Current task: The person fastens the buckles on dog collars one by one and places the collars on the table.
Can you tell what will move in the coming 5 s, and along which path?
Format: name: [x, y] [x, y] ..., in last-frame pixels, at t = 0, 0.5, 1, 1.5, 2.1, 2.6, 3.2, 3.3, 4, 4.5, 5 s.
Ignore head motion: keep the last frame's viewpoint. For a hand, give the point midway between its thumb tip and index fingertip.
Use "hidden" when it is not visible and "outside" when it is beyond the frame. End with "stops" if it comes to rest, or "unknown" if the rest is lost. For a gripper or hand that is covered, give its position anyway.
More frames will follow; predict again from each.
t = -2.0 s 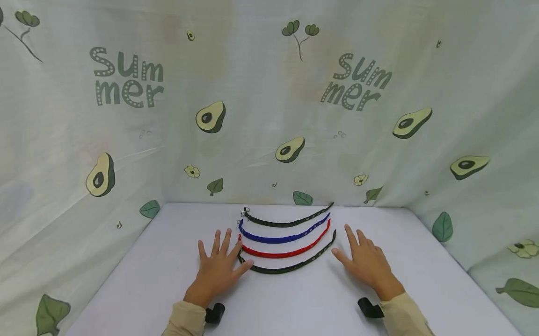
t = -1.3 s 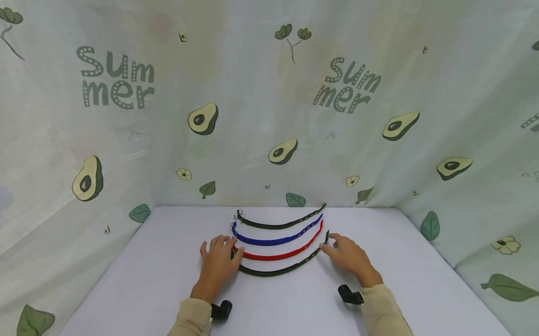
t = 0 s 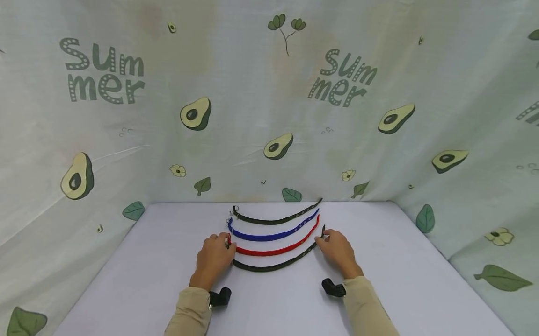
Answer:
dark green dog collar: [274, 268] [275, 267] [275, 268] [275, 270] [277, 266] [282, 262] [281, 263] [282, 263] [282, 264] [283, 267] [286, 268]
left hand: [230, 244] [230, 249] [230, 259] [227, 256] [228, 240] [233, 235] [233, 235] [233, 236] [234, 234] [236, 234] [241, 228]

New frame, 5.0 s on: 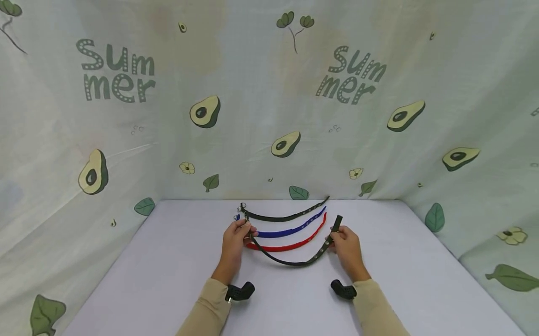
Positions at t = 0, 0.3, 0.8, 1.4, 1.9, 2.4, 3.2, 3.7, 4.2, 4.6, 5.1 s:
dark green dog collar: [294, 264] [296, 268] [296, 272] [297, 281] [293, 284] [290, 287] [290, 290] [289, 290] [292, 291] [294, 292] [297, 289]
left hand: [249, 225] [257, 223] [262, 224] [271, 227] [274, 227] [273, 226] [275, 229] [273, 229] [281, 232] [286, 234] [289, 235]
right hand: [335, 234] [335, 233] [332, 232] [324, 228] [315, 228] [306, 233] [299, 235] [294, 238] [292, 237] stops

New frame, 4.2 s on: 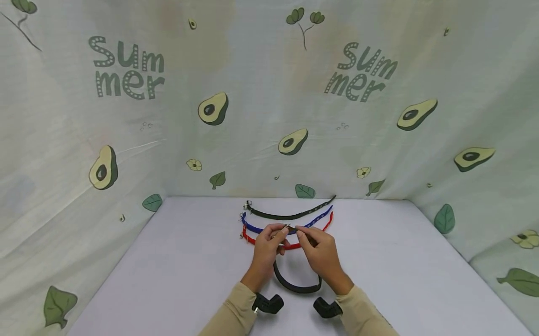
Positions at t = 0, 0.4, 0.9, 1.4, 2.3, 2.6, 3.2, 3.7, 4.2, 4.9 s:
dark green dog collar: [297, 289] [299, 290] [303, 288] [303, 278] [302, 270] [303, 270] [301, 267] [304, 272] stops
left hand: [287, 230] [292, 232] [296, 233] [289, 227] [283, 224] [288, 224] [302, 232] stops
right hand: [298, 235] [298, 235] [295, 236] [298, 236] [307, 244] [309, 239] [315, 221] [323, 215] [320, 220] [319, 229]

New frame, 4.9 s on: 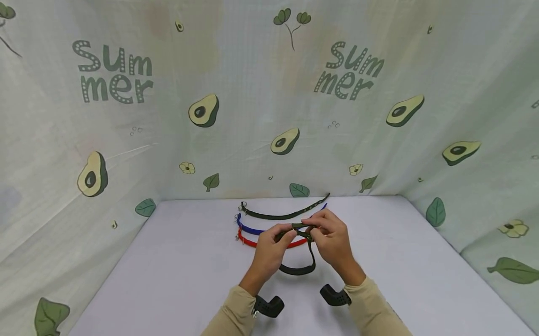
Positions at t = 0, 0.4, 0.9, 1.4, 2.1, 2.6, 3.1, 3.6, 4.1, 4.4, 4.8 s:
left hand: [298, 233] [296, 230] [296, 228] [290, 226] [276, 220] [297, 230] [302, 232] [298, 230] [294, 231] stops
right hand: [312, 228] [311, 228] [302, 229] [295, 228] [304, 230] [303, 227] [306, 223] [302, 227] [305, 234] [305, 236] [303, 230]

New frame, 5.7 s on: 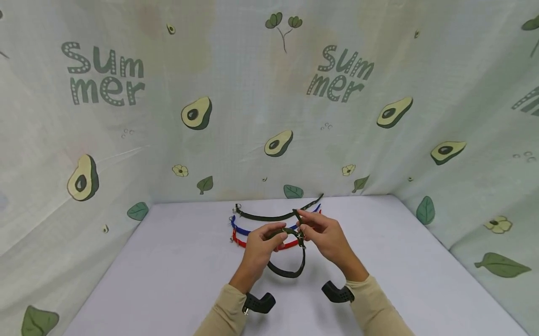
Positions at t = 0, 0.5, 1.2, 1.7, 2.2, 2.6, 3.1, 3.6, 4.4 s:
dark green dog collar: [286, 274] [276, 273] [275, 281] [279, 296] [282, 320] [263, 318] [242, 309] [236, 303] [230, 303]
left hand: [288, 232] [287, 229] [289, 233] [272, 238] [270, 252] [258, 258] [237, 255] [226, 258] [215, 262]
right hand: [301, 222] [300, 230] [294, 236] [279, 245] [274, 250] [265, 260] [260, 274] [251, 272] [244, 272]

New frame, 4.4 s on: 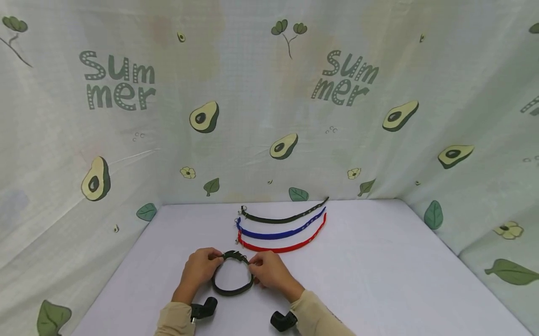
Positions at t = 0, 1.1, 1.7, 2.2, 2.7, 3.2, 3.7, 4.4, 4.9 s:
dark green dog collar: [232, 293] [213, 288] stops
left hand: [220, 262] [215, 256] [256, 254] [270, 252] [270, 255] [268, 257] [271, 248] [272, 232] [256, 224]
right hand: [248, 273] [305, 239] [316, 237] [314, 238] [315, 240] [314, 244] [317, 244] [313, 240] [308, 239]

